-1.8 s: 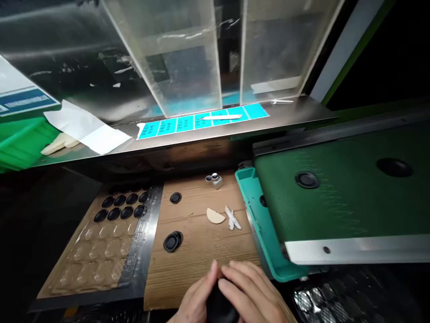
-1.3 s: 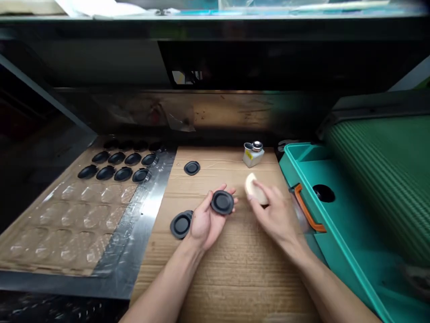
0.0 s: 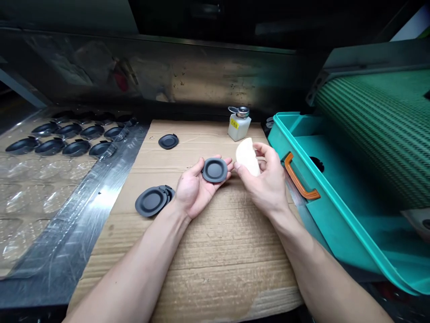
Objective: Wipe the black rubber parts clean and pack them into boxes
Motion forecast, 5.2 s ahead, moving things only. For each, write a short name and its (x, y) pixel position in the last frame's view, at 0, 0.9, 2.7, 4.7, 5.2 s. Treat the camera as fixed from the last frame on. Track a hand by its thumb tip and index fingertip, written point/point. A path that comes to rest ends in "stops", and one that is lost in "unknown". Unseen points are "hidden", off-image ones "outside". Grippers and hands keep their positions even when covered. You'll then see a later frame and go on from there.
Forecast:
black oval rubber part: (214, 170) (216, 175) (220, 184) outside outside
white half-round sponge: (247, 157) (228, 170) hidden (233, 189) (233, 189)
left hand: (204, 159)/(220, 157) (210, 161)/(224, 159) (216, 175)/(220, 168) outside (201, 321)/(207, 313)
right hand: (238, 164)/(250, 145) (227, 176)/(226, 161) unknown

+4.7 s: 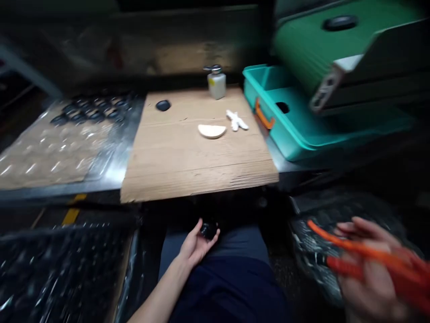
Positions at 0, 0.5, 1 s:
black oval rubber part: (208, 231) (203, 226) (199, 231)
left hand: (205, 221)/(213, 221) (199, 217)/(204, 217) (207, 233)/(203, 217)

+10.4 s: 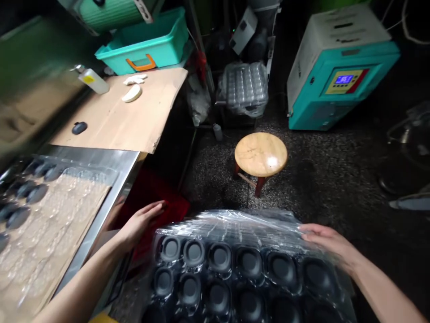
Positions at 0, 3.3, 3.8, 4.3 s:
clear plastic bag with trays of black parts: (242, 267) (232, 284) (225, 285) (227, 296)
left hand: (162, 205)/(165, 201) (167, 233)/(160, 235) (166, 215)/(167, 214) (157, 230)/(155, 233)
right hand: (301, 235)/(296, 229) (304, 242)/(297, 231) (280, 229)/(275, 224) (289, 244)/(292, 238)

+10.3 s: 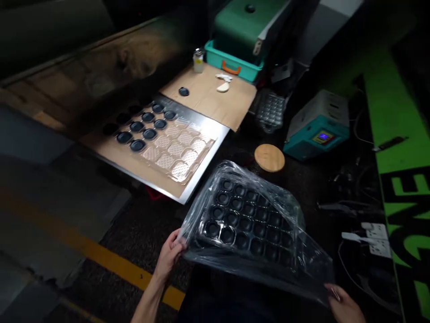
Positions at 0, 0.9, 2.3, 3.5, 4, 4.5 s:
clear plastic bag with trays of black parts: (249, 224) (279, 226) (279, 231) (271, 218) (299, 225) (291, 213)
left hand: (189, 240)/(186, 232) (219, 220)/(202, 220) (295, 192)/(286, 192) (256, 181)/(250, 177) (253, 190)/(245, 181) (179, 193)/(180, 184)
right hand: (329, 290)/(327, 284) (264, 191)/(265, 179) (263, 203)/(273, 179) (316, 263)/(320, 258) (350, 253)/(343, 253) (330, 217)/(321, 208)

